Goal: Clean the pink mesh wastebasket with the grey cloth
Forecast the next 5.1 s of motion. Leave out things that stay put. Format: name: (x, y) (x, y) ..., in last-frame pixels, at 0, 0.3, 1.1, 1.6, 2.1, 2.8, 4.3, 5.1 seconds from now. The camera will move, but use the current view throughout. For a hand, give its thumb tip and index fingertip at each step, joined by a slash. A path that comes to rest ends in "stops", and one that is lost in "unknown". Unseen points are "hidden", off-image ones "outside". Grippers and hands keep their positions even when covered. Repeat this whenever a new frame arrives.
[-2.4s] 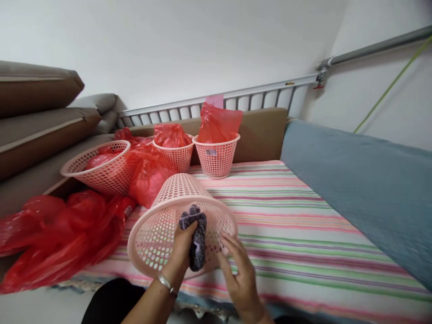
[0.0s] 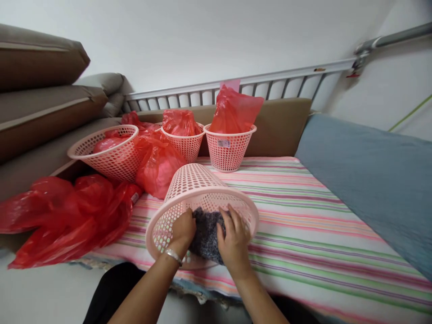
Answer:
grey cloth: (207, 234) (214, 232) (204, 232) (215, 236) (213, 235) (191, 214) (211, 243) (213, 214)
left hand: (193, 218)/(192, 214) (191, 225)/(188, 220) (183, 221)/(183, 212) (215, 235)/(221, 227) (207, 238)/(204, 218) (191, 211)/(187, 201) (213, 237)/(213, 231) unknown
right hand: (221, 223)/(219, 208) (205, 251)/(201, 239) (208, 245)/(199, 232) (222, 232)/(224, 217) (217, 245)/(211, 232) (244, 235)/(242, 222) (207, 259)/(217, 232) (210, 212)/(221, 198)

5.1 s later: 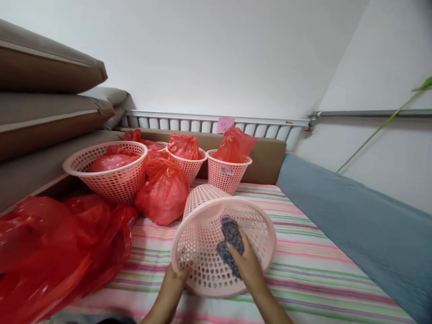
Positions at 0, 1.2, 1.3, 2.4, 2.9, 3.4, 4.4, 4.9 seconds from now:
pink mesh wastebasket: hidden (224, 230) (224, 230) (219, 230) (219, 231) (223, 231) (218, 227) (216, 226)
grey cloth: (230, 245) (202, 244) (203, 238) (198, 246) (197, 248) hidden (211, 231) (206, 233)
right hand: (228, 243)/(236, 226) (205, 251)/(204, 242) (207, 244)/(206, 235) (196, 248)/(198, 239) (195, 245)/(198, 240) unknown

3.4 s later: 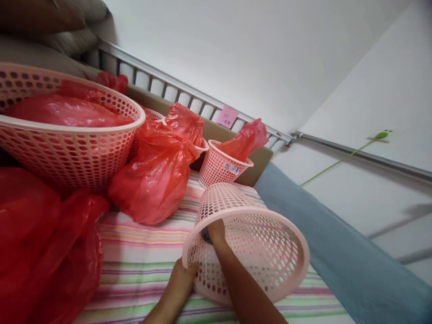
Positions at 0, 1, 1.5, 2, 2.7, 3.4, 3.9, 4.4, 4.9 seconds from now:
pink mesh wastebasket: (240, 243) (236, 237) (231, 236) (244, 239) (230, 234) (237, 233) (234, 236) (234, 231) (226, 232)
grey cloth: hidden (205, 232) (201, 235) (221, 246) (219, 282) (205, 233) (199, 271) (203, 230) (195, 253)
left hand: (198, 257)/(201, 255) (194, 248)/(197, 252) (190, 242)/(193, 241) (216, 286)/(215, 255) (225, 272)/(219, 247) (191, 244)/(182, 224) (190, 243)/(193, 242) (194, 245)/(196, 242) (185, 239)/(188, 241)

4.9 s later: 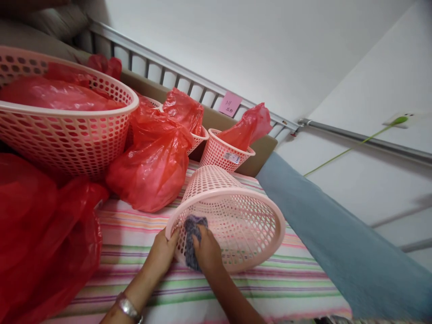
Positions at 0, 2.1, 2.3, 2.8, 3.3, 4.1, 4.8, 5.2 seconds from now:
pink mesh wastebasket: (223, 220) (223, 217) (224, 218) (226, 215) (226, 220) (235, 227) (235, 228) (231, 224)
grey cloth: (194, 239) (196, 226) (194, 259) (198, 218) (196, 257) (205, 223) (200, 230) (201, 223)
left hand: (182, 226)/(186, 228) (180, 230)/(185, 220) (183, 232)/(188, 230) (187, 232)/(187, 221) (187, 233)/(189, 222) (194, 239)/(195, 232) (193, 240)/(198, 233) (191, 236)/(192, 224)
right hand: (197, 237)/(197, 227) (197, 223)/(198, 216) (196, 251)/(196, 238) (197, 197)/(200, 192) (199, 251)/(198, 238) (208, 207)/(210, 202) (203, 214)/(204, 208) (204, 203)/(205, 198)

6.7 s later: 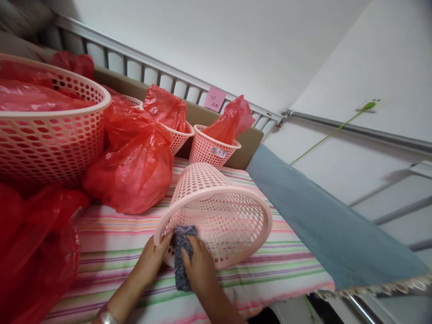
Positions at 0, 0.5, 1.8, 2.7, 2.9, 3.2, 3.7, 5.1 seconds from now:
pink mesh wastebasket: (212, 216) (216, 214) (209, 211) (213, 211) (205, 212) (204, 214) (224, 222) (216, 214)
grey cloth: (183, 255) (188, 215) (186, 215) (187, 212) (185, 208) (178, 246) (197, 225) hidden
left hand: (174, 229)/(176, 221) (180, 232)/(182, 226) (174, 230)/(167, 212) (175, 232)/(178, 224) (164, 222)/(166, 218) (163, 224)/(168, 226) (185, 240)/(188, 230) (178, 233)/(180, 222)
right hand: (187, 251)/(186, 238) (190, 197)/(193, 193) (187, 197)/(190, 190) (189, 196)/(190, 192) (188, 200)/(190, 196) (183, 239)/(183, 228) (198, 208)/(200, 203) unknown

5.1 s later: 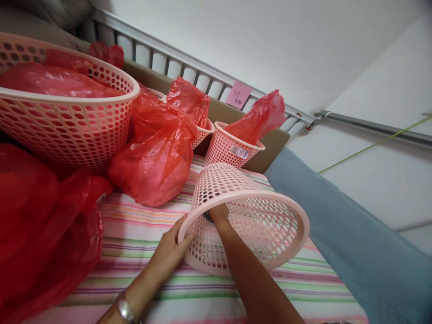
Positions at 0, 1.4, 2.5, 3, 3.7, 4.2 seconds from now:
pink mesh wastebasket: (238, 219) (234, 219) (231, 216) (234, 218) (231, 215) (229, 213)
grey cloth: hidden (202, 223) (200, 220) (200, 241) (201, 217) (196, 229)
left hand: (197, 233)/(197, 220) (188, 227)/(192, 219) (184, 228)/(188, 217) (189, 231)/(195, 225) (186, 228)/(190, 219) (186, 226)/(192, 221)

